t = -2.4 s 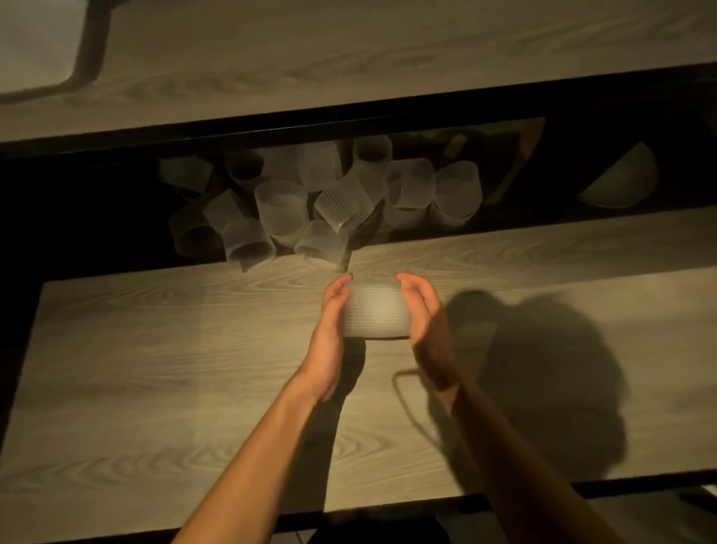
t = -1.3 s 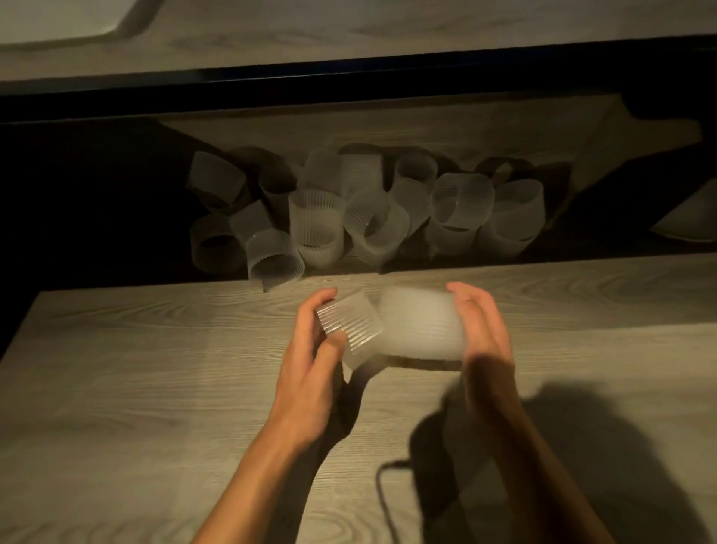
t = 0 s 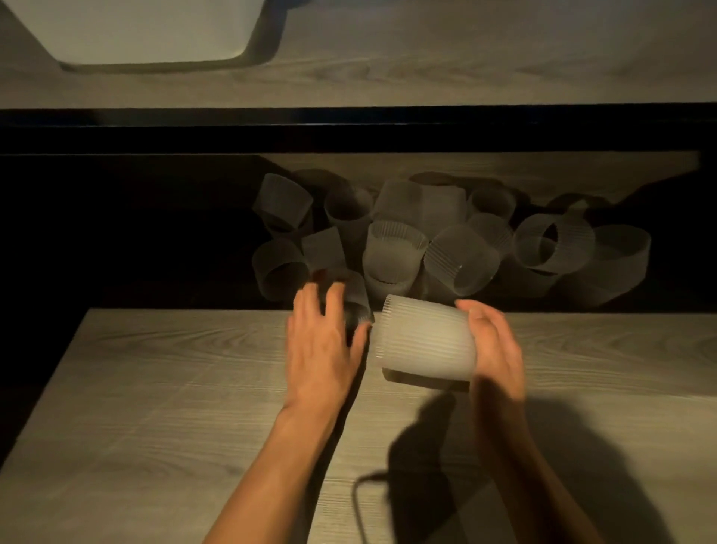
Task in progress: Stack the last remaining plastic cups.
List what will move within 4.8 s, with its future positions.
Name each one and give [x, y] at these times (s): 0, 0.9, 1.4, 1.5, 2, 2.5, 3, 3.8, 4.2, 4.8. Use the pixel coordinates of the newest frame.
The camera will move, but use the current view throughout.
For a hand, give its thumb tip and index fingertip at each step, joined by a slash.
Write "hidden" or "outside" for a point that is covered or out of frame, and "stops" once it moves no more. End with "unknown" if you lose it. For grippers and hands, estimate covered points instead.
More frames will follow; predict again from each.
stack of ribbed plastic cups: [428, 339] [419, 368] [472, 345] [478, 345] [458, 350] [447, 357] [477, 347] [457, 363] [470, 373] [543, 343]
ribbed translucent plastic cup: [395, 249] [395, 249] [388, 254] [390, 259] [380, 318] [391, 347] hidden hidden hidden hidden
ribbed translucent plastic cup: [392, 283] [392, 283] [392, 283] [392, 283] [392, 283] [392, 283] [392, 283] [381, 360] hidden hidden
left hand: [369, 327]/[340, 282] [376, 358]/[382, 317] [406, 275]/[383, 271] [408, 278]/[372, 257] [396, 342]/[351, 301] [407, 369]/[387, 330] [395, 306]/[357, 289] [377, 343]/[391, 314] [406, 327]/[423, 306] [479, 296]/[449, 255]
right hand: [477, 312]/[463, 299] [463, 331]/[448, 315] [531, 323]/[509, 308] [537, 324]/[514, 308] [517, 334]/[500, 317] [501, 336]/[484, 321] [537, 328]/[517, 315] [511, 339]/[494, 322] [526, 343]/[509, 327] [621, 337]/[602, 322]

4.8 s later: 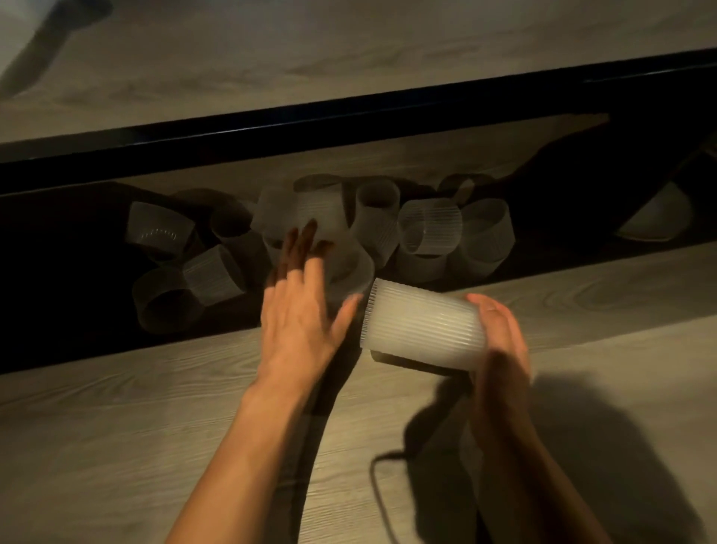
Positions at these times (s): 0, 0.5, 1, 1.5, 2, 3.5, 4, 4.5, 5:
stack of ribbed plastic cups: [423, 325] [410, 340] [407, 352] [385, 352] [431, 340] [531, 312] [522, 295] [514, 312] [538, 311]
ribbed translucent plastic cup: [342, 267] [319, 334] [319, 351] hidden hidden hidden hidden hidden hidden
ribbed translucent plastic cup: [429, 227] [429, 227] [429, 227] [429, 227] [429, 227] [429, 227] [434, 229] [442, 286] hidden
left hand: [358, 292]/[323, 257] [276, 316]/[336, 324] [351, 374]/[298, 299] [315, 350]/[342, 329] [373, 324]/[354, 296] [483, 294]/[481, 266] [451, 264]/[428, 215] [453, 289]/[442, 283] [455, 270]/[453, 260]
right hand: [486, 306]/[470, 295] [466, 315]/[452, 304] [467, 324]/[454, 309] [449, 332]/[434, 314] [497, 324]/[482, 310] [583, 290]/[576, 283] [599, 269]/[573, 262] [590, 298]/[574, 284] [621, 298]/[603, 291]

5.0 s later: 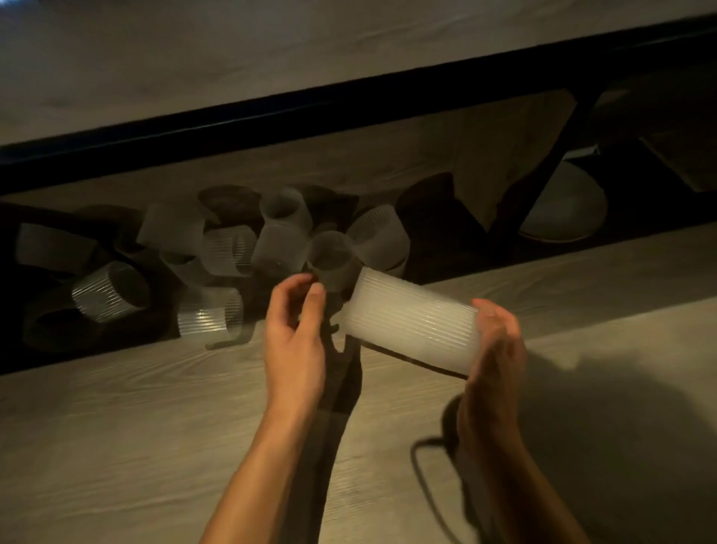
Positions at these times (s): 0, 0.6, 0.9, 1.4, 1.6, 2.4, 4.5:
stack of ribbed plastic cups: [412, 321] [432, 317] [393, 328] [338, 349] [316, 360] [263, 394] [400, 337]
ribbed translucent plastic cup: [211, 314] [211, 314] [211, 314] [211, 314] [211, 314] [148, 457] hidden
ribbed translucent plastic cup: [379, 236] [351, 261] [307, 299] [269, 346] hidden hidden hidden
ribbed translucent plastic cup: [387, 267] [387, 267] [387, 267] [387, 267] [387, 267] [387, 267] [307, 319]
left hand: [312, 284]/[317, 272] [349, 273]/[333, 262] [297, 311]/[298, 279] [260, 367]/[266, 300] [234, 346]/[265, 304] [169, 456]/[117, 407] [285, 325]/[292, 348]
right hand: [487, 308]/[475, 300] [515, 310]/[503, 307] [466, 315]/[452, 302] [412, 327]/[401, 310] [395, 337]/[385, 318] [325, 355]/[311, 344] [475, 312]/[459, 301]

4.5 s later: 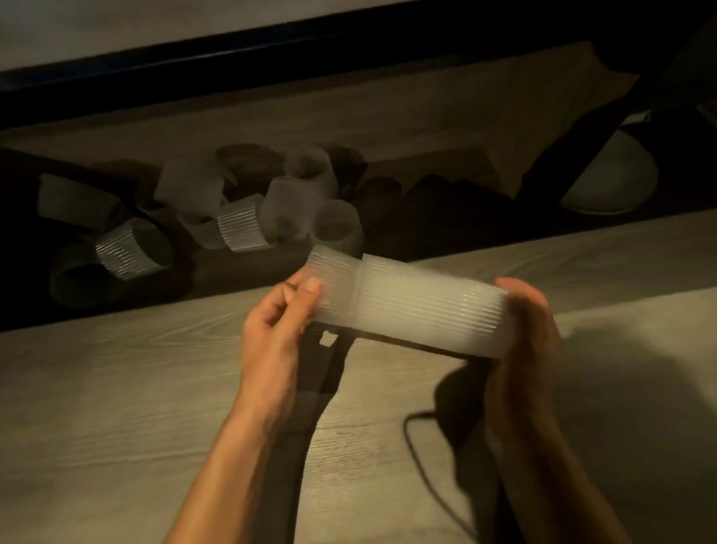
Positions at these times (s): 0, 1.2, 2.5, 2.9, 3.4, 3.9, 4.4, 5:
stack of ribbed plastic cups: [432, 306] [340, 320] [421, 294] [433, 292] [380, 318] [318, 330] [257, 348] [186, 358]
ribbed translucent plastic cup: [244, 223] [229, 294] hidden hidden hidden hidden hidden hidden
ribbed translucent plastic cup: [336, 227] [336, 227] [336, 227] [330, 252] [274, 310] [194, 334] [147, 369] hidden
left hand: [317, 289]/[320, 314] [217, 294]/[180, 273] [329, 254]/[328, 241] [358, 279]/[341, 275] [306, 338]/[265, 278] [193, 348]/[195, 301] [135, 375]/[157, 318] [27, 339]/[123, 312]
right hand: [518, 282]/[497, 271] [420, 302]/[407, 285] [516, 285]/[498, 274] [518, 278]/[511, 274] [457, 293]/[457, 281] [397, 301]/[376, 289] [329, 307]/[315, 295] [275, 308]/[257, 301]

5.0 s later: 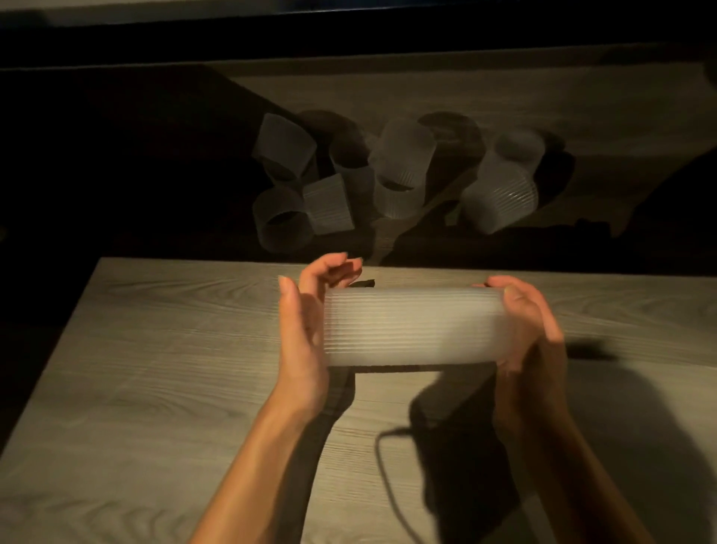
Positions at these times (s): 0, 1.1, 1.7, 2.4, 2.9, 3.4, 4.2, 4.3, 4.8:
stack of ribbed plastic cups: [417, 326] [392, 291] [413, 304] [429, 326] [434, 330] [462, 311] [438, 306] [433, 307] [418, 306]
ribbed translucent plastic cup: [281, 219] [269, 283] [293, 289] [317, 323] [332, 324] hidden hidden hidden hidden
ribbed translucent plastic cup: [327, 204] [327, 204] [327, 204] [327, 204] [327, 204] [327, 204] [324, 271] [321, 273] [306, 272]
left hand: [289, 274]/[347, 265] [279, 274]/[291, 274] [294, 274]/[319, 271] [307, 313]/[337, 306] [338, 313]/[357, 283] [344, 243]/[325, 218] [326, 268]/[338, 263] [316, 275]/[332, 263] [296, 276]/[308, 261]
right hand: [511, 294]/[492, 283] [479, 271]/[466, 257] [509, 284]/[487, 271] [532, 304]/[511, 287] [536, 300]/[514, 293] [571, 299]/[552, 284] [538, 302]/[520, 283] [531, 303]/[514, 283] [517, 303]/[503, 281]

